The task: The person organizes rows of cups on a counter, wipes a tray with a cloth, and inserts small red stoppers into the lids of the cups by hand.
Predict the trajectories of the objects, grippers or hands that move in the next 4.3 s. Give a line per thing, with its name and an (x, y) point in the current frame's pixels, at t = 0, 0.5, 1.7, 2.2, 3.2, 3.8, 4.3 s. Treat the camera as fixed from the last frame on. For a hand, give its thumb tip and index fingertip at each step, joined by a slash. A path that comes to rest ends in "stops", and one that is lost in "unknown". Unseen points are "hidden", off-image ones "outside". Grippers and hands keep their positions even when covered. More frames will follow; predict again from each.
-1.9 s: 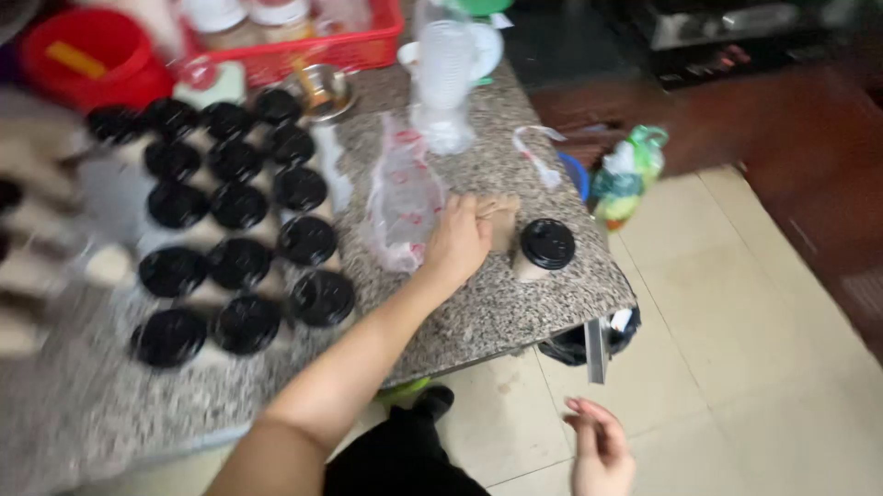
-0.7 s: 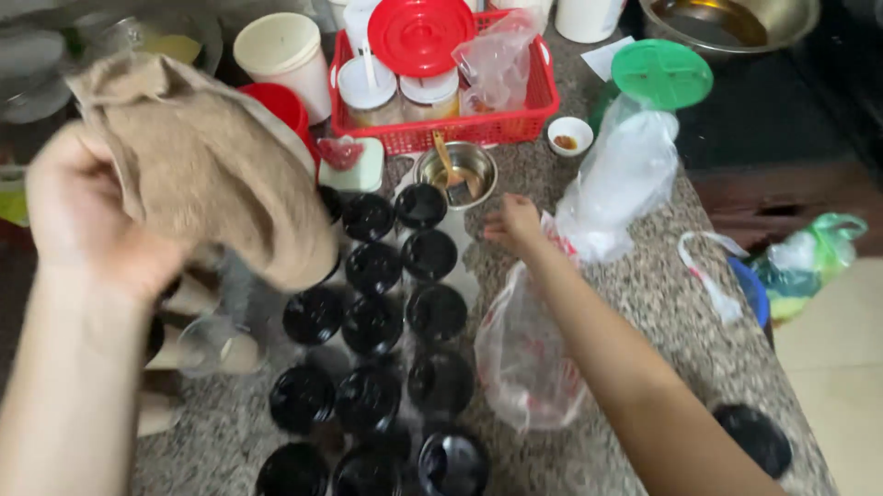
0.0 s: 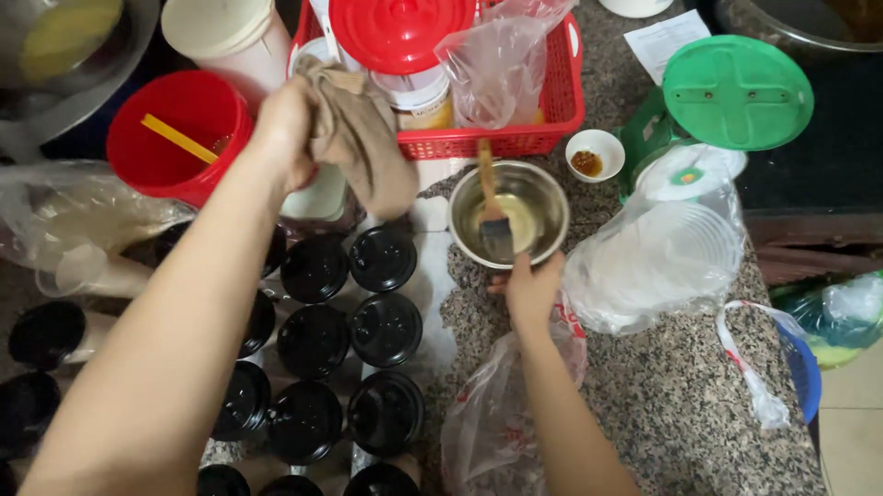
brown cloth: (359, 138) (427, 161) (414, 235) stops
small steel bowl with brush: (508, 214) (547, 206) (486, 202) (501, 206) (613, 468) (678, 429) (658, 484)
left hand: (311, 94)/(320, 95) (376, 125)/(387, 129) (359, 231)/(371, 202) (280, 366)/(293, 319) (220, 480)/(250, 429) outside/(171, 461) outside
right hand: (522, 251)/(536, 245) (555, 254)/(576, 245) (505, 244)/(515, 232) (508, 238)/(517, 232) outside (640, 447)/(628, 440) (421, 289)/(421, 266)

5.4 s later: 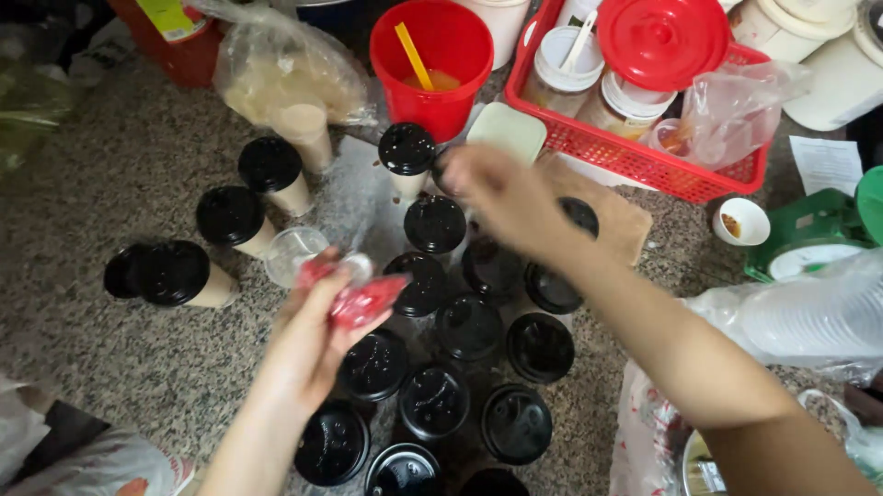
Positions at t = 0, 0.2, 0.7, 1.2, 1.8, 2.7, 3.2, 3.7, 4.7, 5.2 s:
small bag of red stoppers: (356, 292) (295, 334) (253, 392) (245, 400) (249, 400) (238, 405) (217, 389) (200, 375) (310, 342) (442, 400)
container with pale green lid: (506, 135) (506, 135) (495, 129) (512, 135) (529, 138) (601, 178) (626, 198) (635, 236) outside (849, 395)
left hand: (339, 271)/(343, 247) (269, 313)/(283, 299) (204, 376)/(218, 354) (204, 378)/(219, 362) (219, 381)/(234, 365) (227, 384)/(240, 370) unknown
right hand: (452, 178)/(448, 169) (500, 118)/(530, 109) (462, 138)/(540, 116) (476, 133)/(559, 125) (501, 130)/(582, 120) (562, 184)/(647, 151) (588, 199)/(669, 167) (599, 248)/(674, 200) outside (800, 380)/outside

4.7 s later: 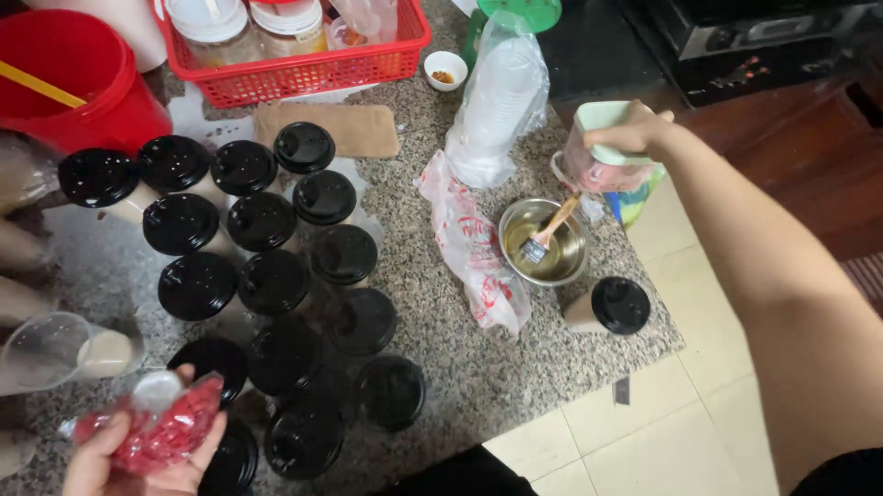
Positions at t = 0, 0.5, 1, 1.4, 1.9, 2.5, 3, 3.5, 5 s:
small bag of red stoppers: (155, 424) (318, 344) (362, 330) (243, 488) outside outside outside outside hidden
container with pale green lid: (611, 141) (562, 141) (533, 170) stops
left hand: (118, 414)/(148, 372) (254, 335)/(293, 319) (318, 321)/(329, 309) (198, 494)/(222, 439) outside outside outside outside outside
right hand: (585, 150)/(623, 126) (532, 159)/(580, 115) (571, 109)/(584, 82) (340, 402)/(317, 391) outside outside outside outside outside

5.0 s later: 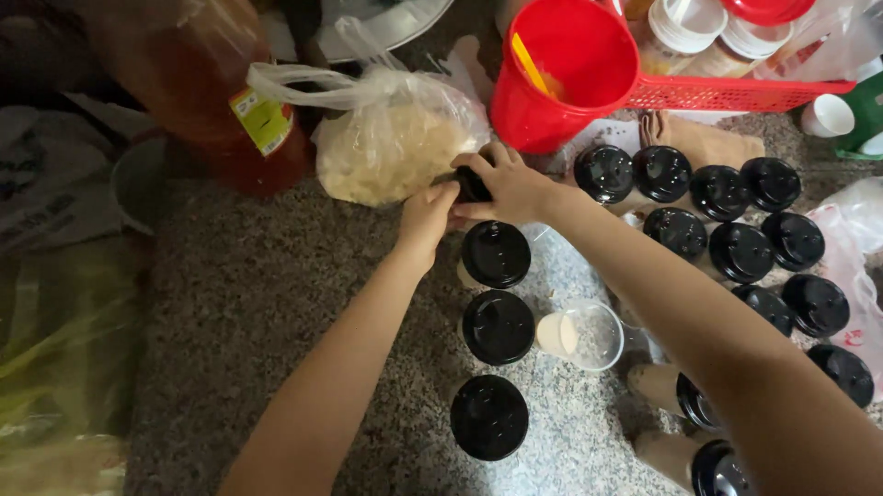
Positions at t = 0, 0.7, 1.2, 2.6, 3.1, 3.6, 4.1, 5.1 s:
small bag of red stoppers: hidden hidden hidden (355, 486) outside outside hidden hidden
black cup lid: (473, 183) (472, 183) (480, 186) (485, 197) (485, 197) hidden hidden hidden
left hand: (454, 187)/(464, 189) (454, 184)/(465, 180) (460, 190)/(469, 199) outside/(355, 461) outside outside outside outside
right hand: (461, 220)/(453, 162) (455, 219)/(456, 167) (464, 208)/(464, 168) outside outside outside outside unknown

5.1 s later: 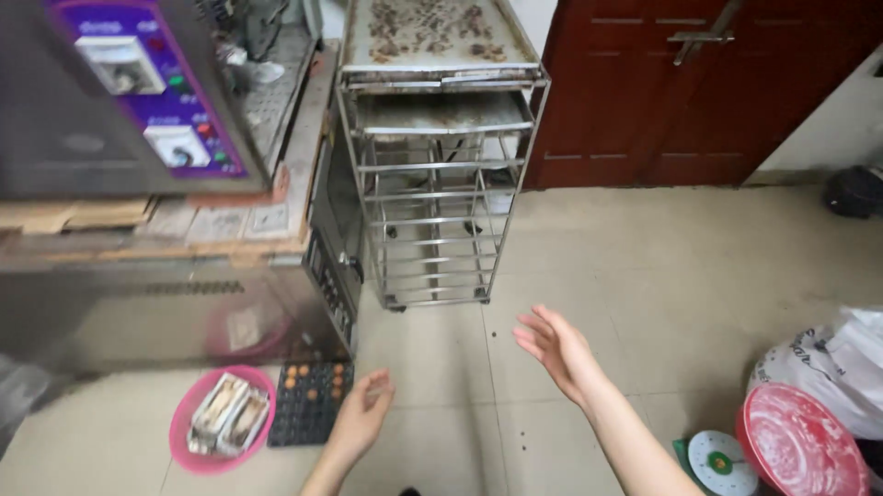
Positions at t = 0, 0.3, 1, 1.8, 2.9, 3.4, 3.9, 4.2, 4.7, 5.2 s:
stained metal baking tray: (435, 30) (435, 30) (683, 129) (610, 317) (478, 141) (471, 194) (573, 469) outside outside outside
left hand: (392, 391)/(386, 374) (449, 341)/(449, 325) (484, 345)/(487, 334) (482, 319)/(501, 311) (409, 243)/(382, 227) (417, 213)/(401, 183) unknown
right hand: (545, 310)/(532, 309) (572, 212)/(542, 225) (683, 244)/(673, 244) outside (501, 188)/(497, 188) (560, 295)/(567, 296) outside outside outside outside

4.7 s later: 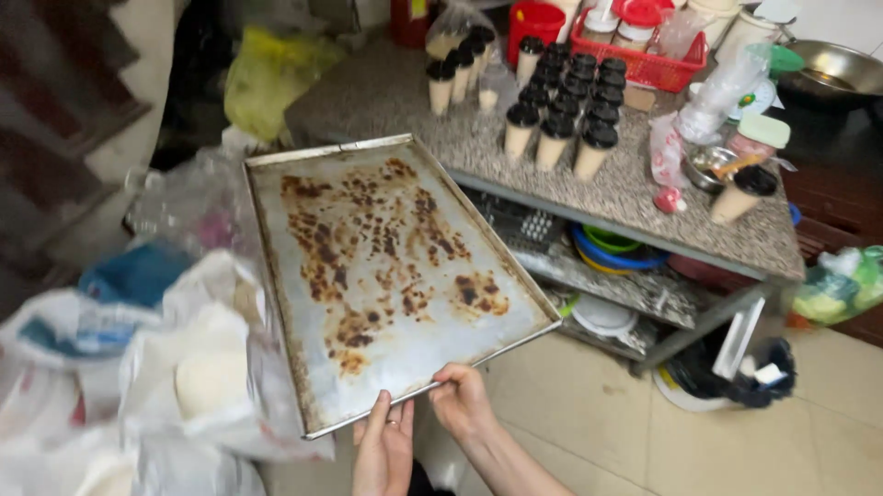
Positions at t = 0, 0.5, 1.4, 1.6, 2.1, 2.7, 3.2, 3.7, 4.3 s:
small bag of red stoppers: (669, 200) (669, 200) (669, 200) (669, 200) (669, 200) (669, 200) (669, 200) (669, 200) (607, 191)
stained metal baking tray: (386, 269) (326, 188) (354, 191) (350, 197) (343, 147) stops
filled cup with black lid: (440, 85) (440, 85) (438, 85) (425, 84) (407, 62) (419, 58) stops
left hand: (380, 394)/(371, 375) (269, 236)/(265, 239) (261, 199)/(264, 198) (253, 199)/(247, 205) (289, 161)/(257, 153) (332, 153)/(320, 149) (440, 148)/(446, 139) (550, 163)/(562, 157) (541, 173)/(546, 169)
right hand: (440, 371)/(435, 352) (418, 224)/(423, 221) (432, 109)/(466, 95) (419, 105)/(452, 95) (401, 78)/(428, 71) (405, 98)/(431, 83) (534, 204)/(520, 215) (685, 233)/(689, 241) (613, 193)/(621, 193)

